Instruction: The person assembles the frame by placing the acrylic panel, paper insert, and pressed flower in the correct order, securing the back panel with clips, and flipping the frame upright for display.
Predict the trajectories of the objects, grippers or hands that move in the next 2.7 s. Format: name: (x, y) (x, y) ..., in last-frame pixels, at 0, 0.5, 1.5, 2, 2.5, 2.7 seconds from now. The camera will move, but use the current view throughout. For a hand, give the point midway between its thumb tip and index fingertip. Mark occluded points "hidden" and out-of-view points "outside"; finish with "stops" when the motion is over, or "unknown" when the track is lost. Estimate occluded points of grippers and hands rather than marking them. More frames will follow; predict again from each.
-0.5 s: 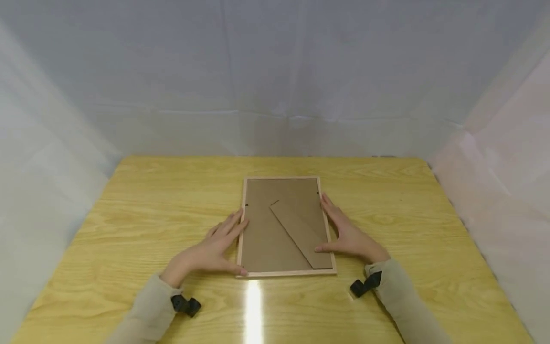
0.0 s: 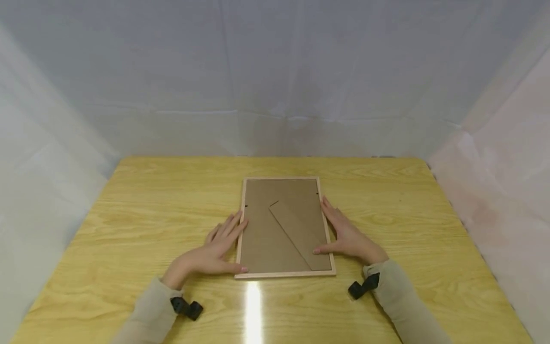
wooden picture frame with brown backing: (284, 226) (284, 226) (286, 212) (285, 208) (286, 200) hidden
left hand: (241, 240) (243, 239) (246, 215) (245, 210) (249, 211) unknown
right hand: (310, 223) (309, 224) (286, 211) (285, 200) (284, 195) unknown

